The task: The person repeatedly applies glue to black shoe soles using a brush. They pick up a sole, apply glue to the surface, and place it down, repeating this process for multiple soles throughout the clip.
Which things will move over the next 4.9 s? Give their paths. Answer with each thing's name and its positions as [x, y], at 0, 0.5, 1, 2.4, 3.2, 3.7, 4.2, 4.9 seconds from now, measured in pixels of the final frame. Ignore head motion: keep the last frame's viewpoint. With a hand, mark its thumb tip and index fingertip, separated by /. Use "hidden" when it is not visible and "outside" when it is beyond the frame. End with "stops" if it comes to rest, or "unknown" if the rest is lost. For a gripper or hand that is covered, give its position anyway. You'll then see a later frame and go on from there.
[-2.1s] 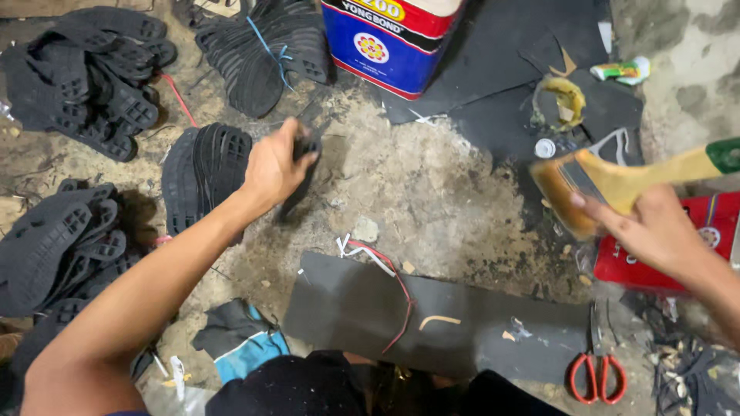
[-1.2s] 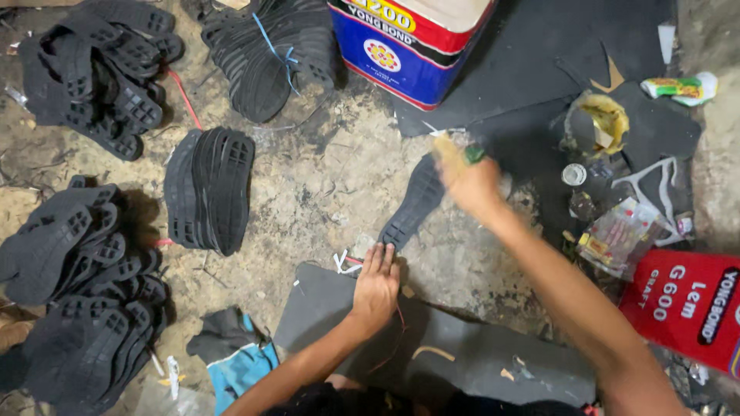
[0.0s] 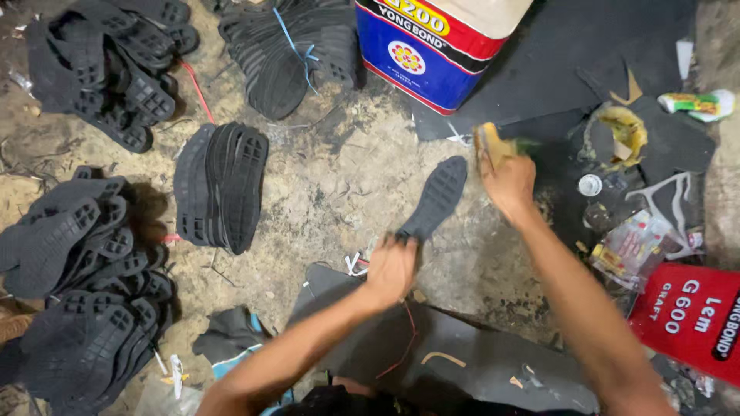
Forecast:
wide wooden-handled paintbrush: [498, 147] [566, 208] [534, 204] [492, 162] [567, 211] [589, 196] [528, 202] [504, 212]
black rubber shoe sole: [434, 202] [446, 221] [460, 193] [428, 208] [404, 193] [420, 215] [417, 258] [430, 210]
left hand: [412, 259]/[411, 244] [452, 211]/[443, 173] [467, 213]/[458, 186] [395, 285]/[402, 255] [382, 187]/[387, 181] [394, 255]/[406, 230] [406, 268]/[413, 239] [413, 273]/[411, 244]
right hand: [480, 155]/[489, 152] [537, 196]/[535, 196] [508, 193]/[510, 189] [472, 166]/[476, 164] [538, 200]/[537, 203] [559, 186]/[569, 178] [498, 205]/[506, 193] [478, 212]/[488, 200]

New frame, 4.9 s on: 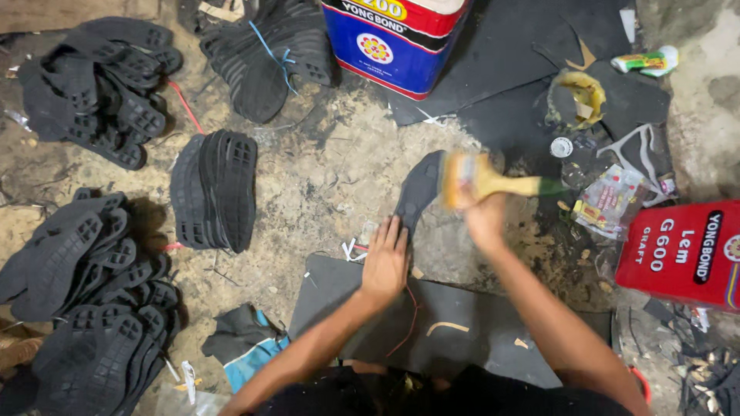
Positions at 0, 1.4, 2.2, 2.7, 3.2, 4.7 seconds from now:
wide wooden-handled paintbrush: [486, 183] [418, 209] [471, 148] [510, 188] [480, 179] [455, 215]
black rubber shoe sole: [417, 193] [418, 193] [417, 199] [411, 196] [60, 344] hidden
black rubber shoe sole: [237, 192] [237, 192] [237, 192] [237, 192] [237, 192] [425, 196]
left hand: [409, 256]/[404, 228] [389, 277]/[393, 247] [395, 274]/[392, 243] [386, 228]/[387, 220] [162, 318]/[180, 310] [400, 268]/[400, 241]
right hand: [462, 186]/[470, 175] [410, 210]/[416, 202] [459, 160]/[465, 156] [484, 190]/[489, 187] [455, 182]/[458, 181] [429, 228]/[434, 213]

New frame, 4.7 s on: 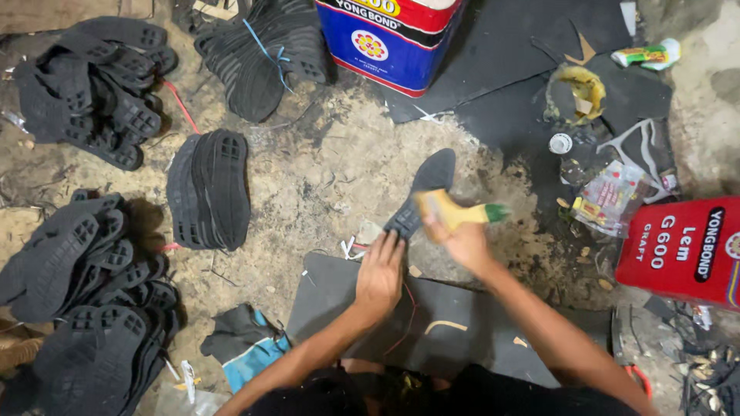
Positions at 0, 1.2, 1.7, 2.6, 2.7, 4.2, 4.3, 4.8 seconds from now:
wide wooden-handled paintbrush: [453, 213] [455, 150] [506, 142] [446, 211] [416, 223] [526, 187] [540, 180] [543, 165]
black rubber shoe sole: [423, 194] [420, 202] [431, 183] [419, 199] [418, 197] [413, 191] [363, 172] [421, 202]
left hand: [398, 267]/[398, 240] [400, 280]/[396, 261] [428, 209]/[421, 187] [397, 277]/[396, 245] [395, 285]/[397, 255] [396, 196]/[398, 189] [343, 175]/[337, 165] [398, 242]/[409, 212]
right hand: [427, 226]/[432, 211] [450, 159]/[451, 165] [477, 142]/[487, 135] [423, 218]/[430, 199] [410, 229]/[417, 208] [497, 178]/[502, 176] [509, 172]/[515, 173] [512, 159]/[515, 154]

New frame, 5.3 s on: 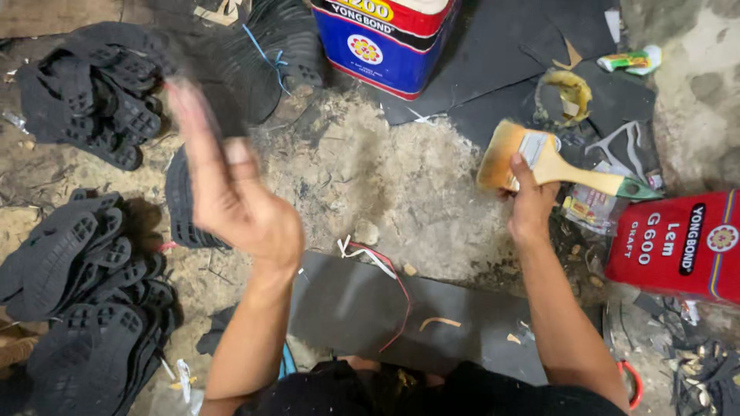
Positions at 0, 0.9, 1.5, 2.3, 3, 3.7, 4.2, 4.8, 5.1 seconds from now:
wide wooden-handled paintbrush: [549, 164] [444, 189] [498, 189] [468, 152] [468, 159] [480, 191] [457, 187] [493, 211] [479, 204]
black rubber shoe sole: [214, 104] [440, 226] [416, 201] [416, 206] [416, 206] [401, 217] [24, 366] hidden hidden
black rubber shoe sole: [228, 189] [228, 189] [228, 189] [228, 189] [228, 189] [228, 189] [228, 189] [231, 201] [272, 162]
left hand: [252, 165]/[225, 138] [423, 274]/[419, 214] [399, 253]/[400, 230] [400, 281]/[399, 260] [386, 277]/[386, 248] [375, 239]/[374, 222] [176, 338]/[167, 328] [236, 151]/[223, 130] [270, 140]/[255, 123]
right hand: [517, 159]/[526, 152] [433, 208]/[431, 202] [469, 184]/[477, 179] [458, 168]/[465, 171] [456, 170]/[472, 173] [454, 195]/[459, 192] [430, 195]/[434, 197] [467, 214]/[468, 216] [461, 207]/[469, 205]

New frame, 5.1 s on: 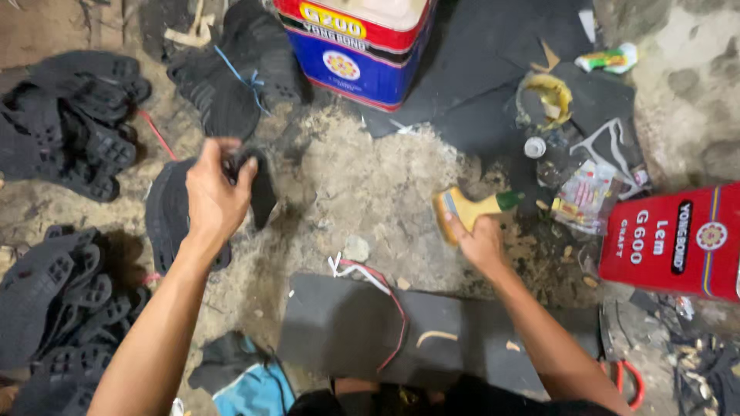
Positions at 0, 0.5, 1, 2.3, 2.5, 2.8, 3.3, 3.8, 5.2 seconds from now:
wide wooden-handled paintbrush: [468, 211] [474, 211] [434, 163] [405, 205] [427, 177] [481, 166] [515, 179] [409, 190] [494, 175]
black rubber shoe sole: [254, 185] [409, 215] [406, 218] [404, 216] [402, 225] [416, 197] [402, 191] [398, 189] [359, 182]
left hand: [250, 164]/[233, 148] [387, 268]/[376, 243] [388, 293]/[389, 263] [391, 292]/[390, 261] [391, 292]/[390, 262] [414, 223]/[399, 196] [402, 231]/[409, 227] [385, 266]/[384, 239] [342, 181]/[343, 181]
right hand: [450, 216]/[459, 212] [452, 219]/[460, 213] [421, 186]/[424, 177] [401, 222]/[396, 201] [413, 191]/[433, 191] [454, 165]/[460, 160] [489, 173]/[495, 171] [405, 198]/[392, 183] [468, 170]/[478, 165]

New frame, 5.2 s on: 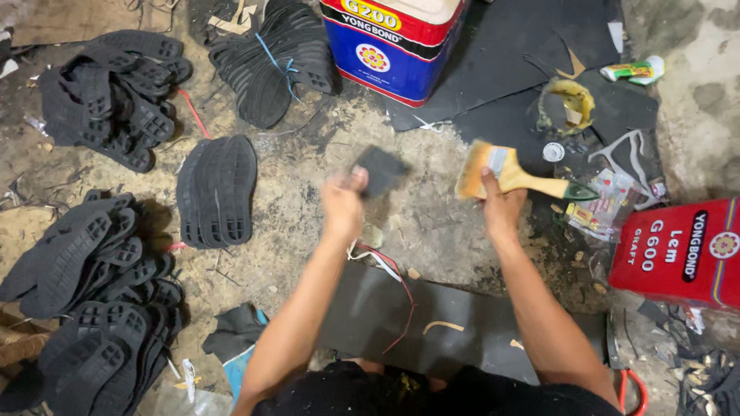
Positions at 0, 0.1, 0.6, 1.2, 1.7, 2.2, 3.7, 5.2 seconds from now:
wide wooden-handled paintbrush: [511, 176] [534, 173] [546, 165] [548, 163] [494, 185] [509, 166] [422, 190] [459, 159]
black rubber shoe sole: [379, 172] [285, 123] [417, 212] [239, 211] [411, 214] [423, 219] [423, 183] [389, 215]
left hand: [363, 170]/[363, 171] [276, 149]/[251, 139] [398, 258]/[417, 233] [320, 215]/[314, 181] [415, 239]/[400, 209] [415, 233]/[404, 209] [400, 263]/[405, 233] [358, 242]/[357, 230]
right hand: [486, 169]/[496, 166] [507, 166]/[522, 163] [521, 159]/[534, 152] [520, 155]/[528, 149] [468, 188]/[474, 182] [486, 161]/[491, 156] [412, 189]/[412, 172] [443, 171]/[455, 172]

